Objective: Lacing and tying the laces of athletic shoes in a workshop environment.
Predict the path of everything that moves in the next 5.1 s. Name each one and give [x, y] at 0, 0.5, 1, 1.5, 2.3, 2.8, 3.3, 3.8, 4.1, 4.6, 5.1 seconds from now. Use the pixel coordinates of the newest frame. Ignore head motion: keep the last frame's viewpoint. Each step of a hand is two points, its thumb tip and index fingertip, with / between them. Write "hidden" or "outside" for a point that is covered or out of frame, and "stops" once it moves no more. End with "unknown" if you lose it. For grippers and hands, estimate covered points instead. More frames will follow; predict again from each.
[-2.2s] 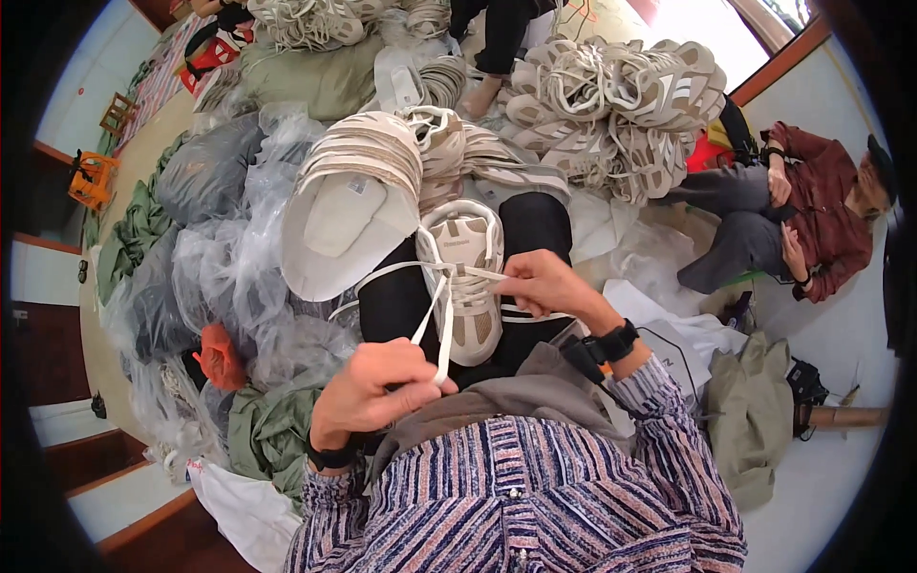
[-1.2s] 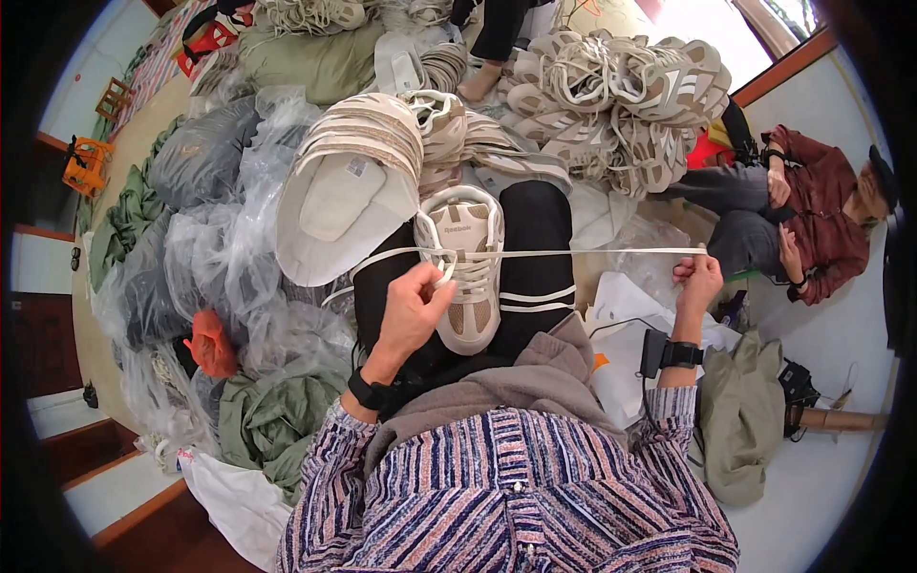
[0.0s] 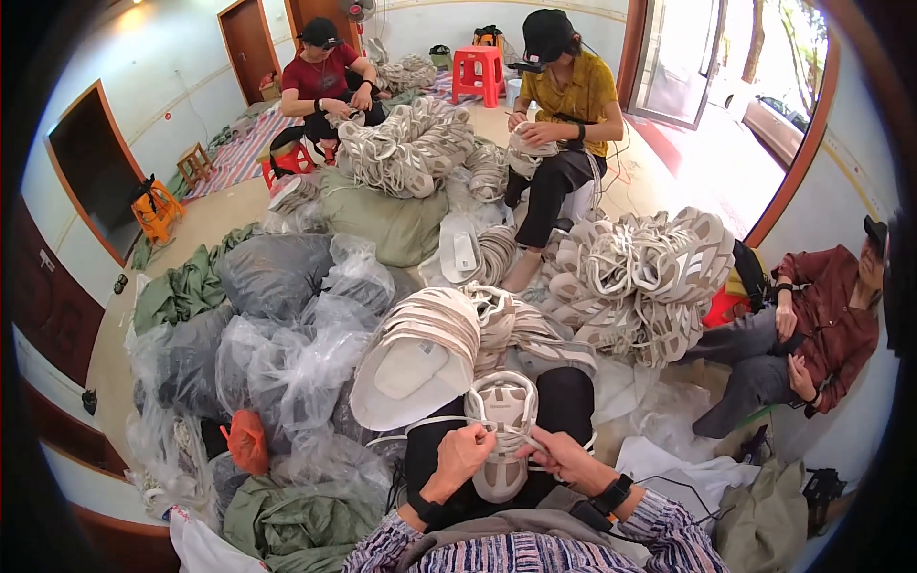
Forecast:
left hand: [494, 434]/[484, 441] [483, 434]/[475, 441] [495, 422]/[483, 433] [464, 419]/[460, 413] [408, 437]/[405, 438] outside outside [451, 474]/[459, 461] [430, 472]/[436, 469] [507, 480]/[515, 480] [477, 490]/[481, 488]
right hand: [535, 425]/[519, 456] [517, 427]/[532, 428] [557, 416]/[575, 423] [589, 416]/[601, 418] [612, 432]/[617, 438] outside outside outside outside outside outside

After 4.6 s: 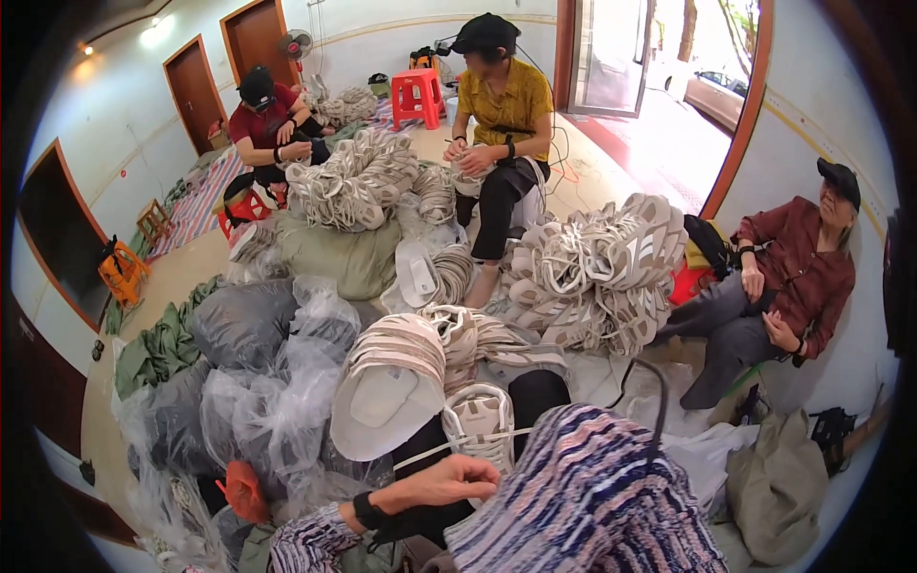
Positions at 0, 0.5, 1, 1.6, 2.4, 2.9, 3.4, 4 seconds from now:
left hand: [494, 488]/[503, 488] [469, 503]/[473, 501] [448, 447]/[442, 439] [318, 472]/[317, 475] [232, 500]/[227, 492] [325, 456]/[325, 448] [453, 445]/[451, 448] [455, 442]/[449, 446]
right hand: outside outside [523, 422]/[523, 424] [675, 406]/[679, 409] [722, 392]/[718, 392] [625, 396]/[624, 393] [522, 431]/[521, 431] [522, 438]/[522, 433]

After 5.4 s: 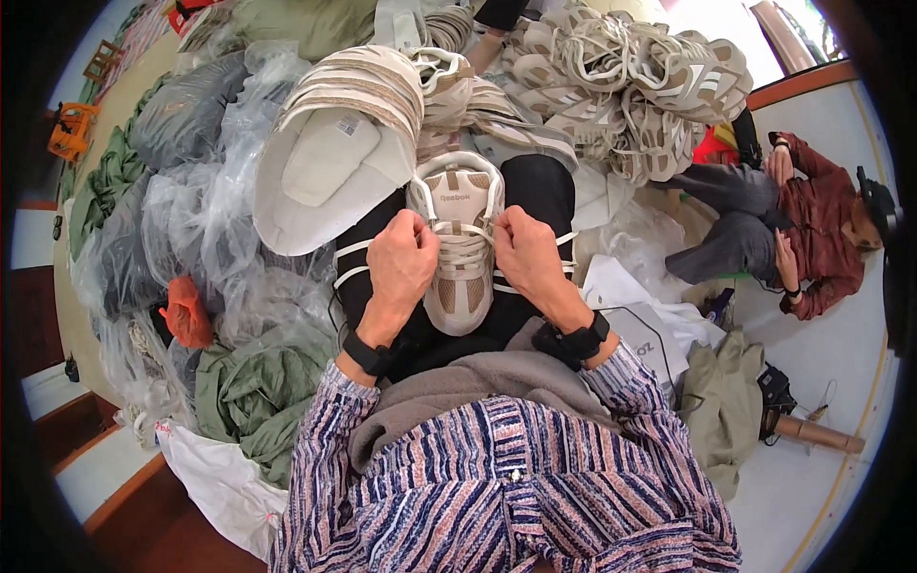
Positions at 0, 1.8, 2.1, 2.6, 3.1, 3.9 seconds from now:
white shoelace: [460, 231] [464, 228] [471, 229] [468, 227] [468, 231] [459, 207]
left hand: [425, 228]/[419, 229] [439, 219]/[430, 218] [463, 215]/[457, 211] [457, 211]/[453, 208] [460, 213]/[454, 207] [442, 172]/[451, 162]
right hand: [501, 228]/[503, 228] [494, 198]/[500, 196] [504, 227]/[507, 214] [502, 226]/[501, 217] [479, 214]/[480, 213] [474, 174]/[477, 174]

